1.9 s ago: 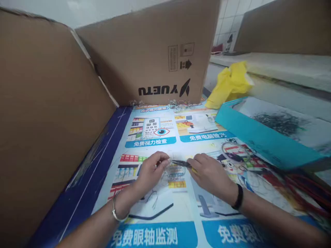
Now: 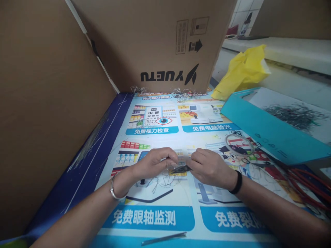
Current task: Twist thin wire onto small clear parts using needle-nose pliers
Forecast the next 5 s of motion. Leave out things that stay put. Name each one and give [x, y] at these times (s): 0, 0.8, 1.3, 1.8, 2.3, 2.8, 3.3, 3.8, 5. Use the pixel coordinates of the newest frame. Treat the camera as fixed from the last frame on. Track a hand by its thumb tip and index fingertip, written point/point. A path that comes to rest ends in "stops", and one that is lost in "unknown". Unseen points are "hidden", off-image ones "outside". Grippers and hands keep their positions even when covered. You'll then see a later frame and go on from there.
yellow-handled needle-nose pliers: [185, 168] [185, 168] [185, 168] [185, 168] [188, 158] [187, 156] [191, 149] stops
thin wire with small clear parts: [180, 159] [181, 159] [181, 158] [180, 158] [179, 154] [177, 154] [173, 149] [172, 149] [166, 157]
left hand: [175, 162]/[177, 165] [176, 161]/[178, 165] [176, 161]/[177, 164] [175, 162]/[179, 164] [175, 157]/[179, 158] [174, 155]/[179, 155] [167, 144]/[169, 143] [166, 144]/[168, 143] [147, 166]/[148, 168]
right hand: [192, 164]/[190, 165] [193, 165]/[193, 168] [194, 165]/[193, 167] [194, 165]/[193, 168] [193, 158]/[192, 158] [193, 158]/[189, 155] [193, 152]/[191, 147] stops

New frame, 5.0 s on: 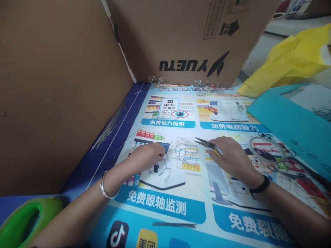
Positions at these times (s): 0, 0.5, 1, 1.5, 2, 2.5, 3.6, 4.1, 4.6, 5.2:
yellow-handled needle-nose pliers: [210, 145] [211, 145] [213, 153] [217, 149] [217, 150] [209, 152] stops
thin wire with small clear parts: [180, 151] [180, 151] [195, 151] [203, 154] [203, 153] [194, 140] [192, 145] stops
left hand: [161, 156]/[162, 158] [157, 156]/[159, 159] [188, 151]/[188, 152] [204, 149]/[205, 150] [203, 151]/[208, 153] [190, 131]/[189, 134] [192, 132]/[187, 137] [191, 131]/[187, 136] [192, 132]/[189, 136] [193, 134]/[189, 138]
right hand: [208, 149]/[208, 144] [209, 149]/[209, 144] [209, 157]/[209, 162] [211, 154]/[212, 159] [213, 157]/[213, 165] [210, 154]/[207, 166] [207, 158]/[208, 157] [208, 156]/[209, 153] [207, 156]/[208, 159] [208, 155]/[210, 161]

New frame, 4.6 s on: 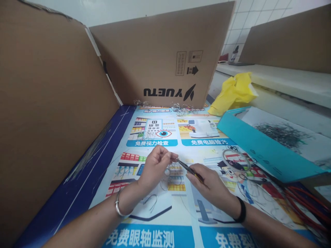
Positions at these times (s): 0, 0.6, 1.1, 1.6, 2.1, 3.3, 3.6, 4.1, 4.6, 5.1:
left hand: [172, 152]/[169, 156] [173, 154]/[170, 158] [170, 151]/[169, 156] [172, 155]/[169, 160] [174, 157]/[171, 162] [170, 154]/[169, 158] [170, 154]/[169, 158] [170, 154]/[169, 158] [174, 156]/[172, 159] [175, 158]/[176, 164]
right hand: [188, 174]/[190, 177] [188, 173]/[192, 179] [188, 172]/[194, 183] [187, 179]/[186, 175] [187, 177]/[188, 174] [185, 178]/[191, 188] stops

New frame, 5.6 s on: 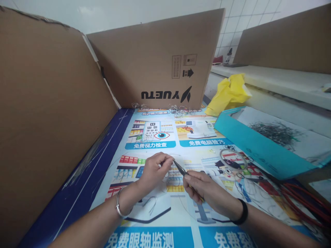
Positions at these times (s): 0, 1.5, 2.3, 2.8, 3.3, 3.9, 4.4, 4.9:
yellow-handled needle-nose pliers: [184, 172] [183, 180] [184, 173] [185, 173] [185, 173] [186, 176] [190, 178] [192, 185]
thin wire with small clear parts: [172, 161] [170, 168] [173, 163] [173, 164] [173, 164] [173, 167] [174, 170] [176, 179]
left hand: [171, 159]/[173, 166] [173, 158]/[174, 164] [170, 159]/[173, 162] [171, 159]/[173, 163] [172, 158]/[172, 163] [173, 159]/[172, 164] [173, 165]/[175, 170] [178, 177]/[180, 182]
right hand: [184, 175]/[187, 187] [185, 185]/[192, 195] [184, 176]/[191, 188] [185, 176]/[192, 188] [185, 176]/[191, 189] [185, 180]/[198, 188] [191, 182]/[196, 187] [195, 188]/[199, 191]

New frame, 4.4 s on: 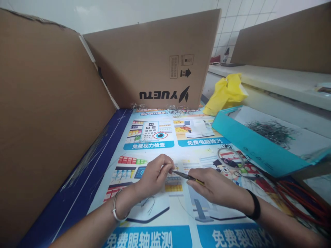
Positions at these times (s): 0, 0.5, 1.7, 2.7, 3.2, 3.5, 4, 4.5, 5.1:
yellow-handled needle-nose pliers: [188, 177] [189, 184] [187, 171] [186, 170] [188, 165] [186, 167] [184, 167] [184, 167] [180, 168]
thin wire with small clear parts: [172, 170] [173, 178] [172, 164] [172, 166] [167, 165] stops
left hand: [170, 165]/[173, 170] [176, 177]/[178, 182] [171, 158]/[172, 164] [172, 162]/[171, 169] [161, 156]/[163, 159] [163, 160]/[165, 162] [164, 162]/[163, 167] [164, 164]/[165, 169] [165, 161]/[165, 168]
right hand: [188, 181]/[194, 186] [193, 188]/[197, 190] [185, 174]/[195, 182] [185, 173]/[193, 180] [187, 169]/[191, 173] [186, 170]/[189, 172] [183, 170]/[187, 172] [182, 170]/[187, 172] [180, 170]/[184, 171]

